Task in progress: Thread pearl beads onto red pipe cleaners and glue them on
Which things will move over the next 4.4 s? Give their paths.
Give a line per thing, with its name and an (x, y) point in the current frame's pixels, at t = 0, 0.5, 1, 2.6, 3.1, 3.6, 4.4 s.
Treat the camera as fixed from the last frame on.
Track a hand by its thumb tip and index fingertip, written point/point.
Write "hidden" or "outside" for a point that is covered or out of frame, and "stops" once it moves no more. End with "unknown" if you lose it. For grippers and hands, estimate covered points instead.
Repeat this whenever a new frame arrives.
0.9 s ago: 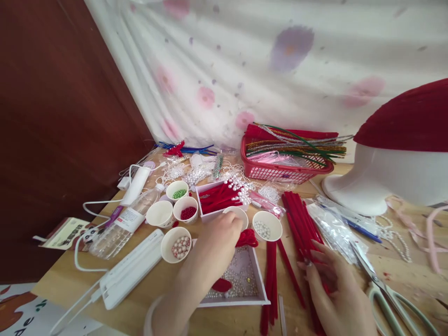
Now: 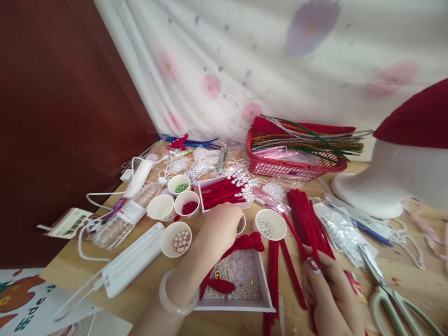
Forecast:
red pipe cleaner: (320, 263) (338, 277) (322, 288) hidden hidden (324, 317) (335, 326)
large pearl bead: hidden (237, 204) (237, 210) (248, 245) (261, 271) (260, 273) (272, 282)
left hand: (239, 224)/(241, 227) (241, 208)/(243, 206) (244, 209)/(243, 209) (249, 245)/(255, 248) (267, 288)/(266, 268) (265, 276)/(279, 272) (280, 288)/(292, 287)

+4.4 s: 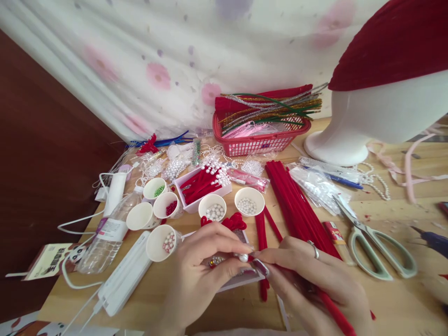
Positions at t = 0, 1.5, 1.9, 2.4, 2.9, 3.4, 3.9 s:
red pipe cleaner: (298, 278) (277, 263) (272, 267) (262, 255) (266, 258) stops
large pearl bead: (243, 257) (241, 236) (241, 238) (245, 218) (249, 221) stops
large pearl bead: hidden hidden (209, 234) (215, 237) (218, 242) (220, 240) (224, 241)
left hand: (250, 260)/(257, 256) (246, 238)/(242, 233) (206, 220)/(213, 235) (217, 233)/(216, 226) (223, 243)/(217, 232) (224, 238)/(218, 235) (230, 241)/(223, 238)
right hand: (266, 265)/(254, 261) (253, 244)/(255, 243) (271, 257)/(260, 235) (254, 256)/(232, 245) (252, 259)/(230, 246) (252, 258)/(234, 250) (253, 257)/(233, 249)

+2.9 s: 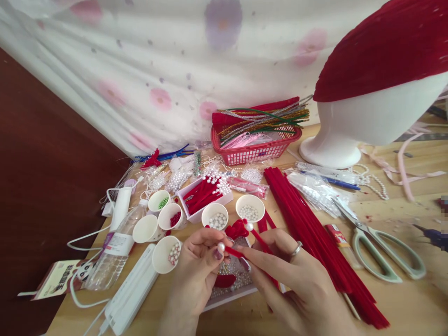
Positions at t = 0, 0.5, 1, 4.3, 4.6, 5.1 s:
red pipe cleaner: (266, 261) (267, 260) (267, 260) (298, 252) (295, 253) (276, 260)
large pearl bead: (249, 227) (250, 228) (250, 228) (298, 221) (296, 223) (278, 243)
large pearl bead: (221, 247) (223, 246) (226, 247) (278, 225) (275, 226) (250, 243)
left hand: (225, 248)/(219, 238) (226, 244)/(221, 241) (232, 246)/(225, 244) (259, 210)/(257, 216) (255, 206)/(264, 205) (240, 223)/(241, 215)
right hand: (254, 263)/(232, 251) (254, 263)/(236, 255) (255, 262)/(236, 255) (283, 234)/(277, 227) (279, 232)/(273, 231) (257, 258)/(254, 247)

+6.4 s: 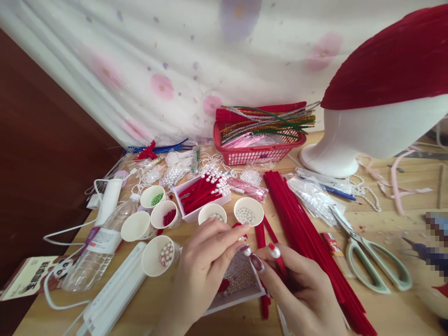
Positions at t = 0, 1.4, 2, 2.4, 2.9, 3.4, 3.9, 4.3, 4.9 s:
red pipe cleaner: (276, 269) (278, 279) (282, 277) (273, 270) (260, 289) (255, 295) (255, 297) (254, 298) (254, 291)
large pearl bead: (275, 252) (274, 257) (278, 254) (267, 249) (252, 262) (245, 262) (247, 261) (245, 262) (246, 258)
large pearl bead: (246, 251) (251, 260) (252, 260) (252, 255) (246, 287) (240, 291) (242, 293) (240, 296) (240, 286)
small pearl bead: hidden (243, 249) (247, 256) (249, 248) (239, 282) (232, 287) (234, 288) (233, 291) (233, 282)
small pearl bead: hidden hidden hidden (227, 231) (232, 245) (235, 250) (236, 251) (237, 252) (241, 254)
left hand: (236, 240)/(256, 224) (248, 251)/(241, 237) (250, 257)/(237, 241) (236, 235)/(230, 223) (233, 236)/(232, 243) (235, 240)/(239, 252) (235, 240)/(241, 252) (238, 242)/(242, 251) (242, 244)/(246, 257)
right hand: (253, 263)/(256, 282) (256, 268)/(259, 297) (262, 272)/(263, 304) (263, 269)/(248, 268) (250, 316)/(244, 305) (255, 277)/(249, 305) (255, 276)/(251, 305) (251, 280)/(253, 316) (252, 273)/(248, 303)

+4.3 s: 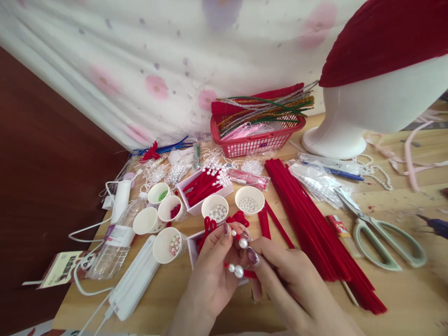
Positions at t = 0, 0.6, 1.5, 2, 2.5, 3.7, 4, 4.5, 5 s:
red pipe cleaner: (251, 273) (252, 267) (250, 256) (263, 247) (264, 250) (262, 255) (265, 259) (265, 263) (266, 264)
large pearl bead: (243, 243) (245, 240) (244, 234) (255, 229) (258, 232) (259, 239) (262, 245) stops
large pearl bead: (239, 272) (240, 265) (237, 251) (242, 239) (239, 242) (229, 239) (234, 246) (233, 250) (233, 250)
small pearl bead: (232, 268) (233, 261) (231, 248) (236, 236) (234, 239) (222, 237) (226, 241) stops
small pearl bead: (234, 233) (239, 236) (240, 232) (251, 225) (255, 228) (255, 235) (258, 240) stops
left hand: (234, 224)/(240, 234) (238, 226)/(244, 238) (234, 225)/(246, 232) (245, 240)/(237, 228) (242, 240)/(237, 231) (229, 237)/(223, 235) (230, 242)/(228, 238) (227, 246)/(226, 247) (227, 246)/(229, 246)
right hand: (248, 258)/(251, 288) (250, 252)/(248, 279) (253, 242)/(239, 258) (249, 243)/(252, 260) (250, 244)/(252, 260) (249, 247)/(253, 269) (251, 253)/(253, 272) (252, 259)/(258, 283) (251, 258)/(256, 278)

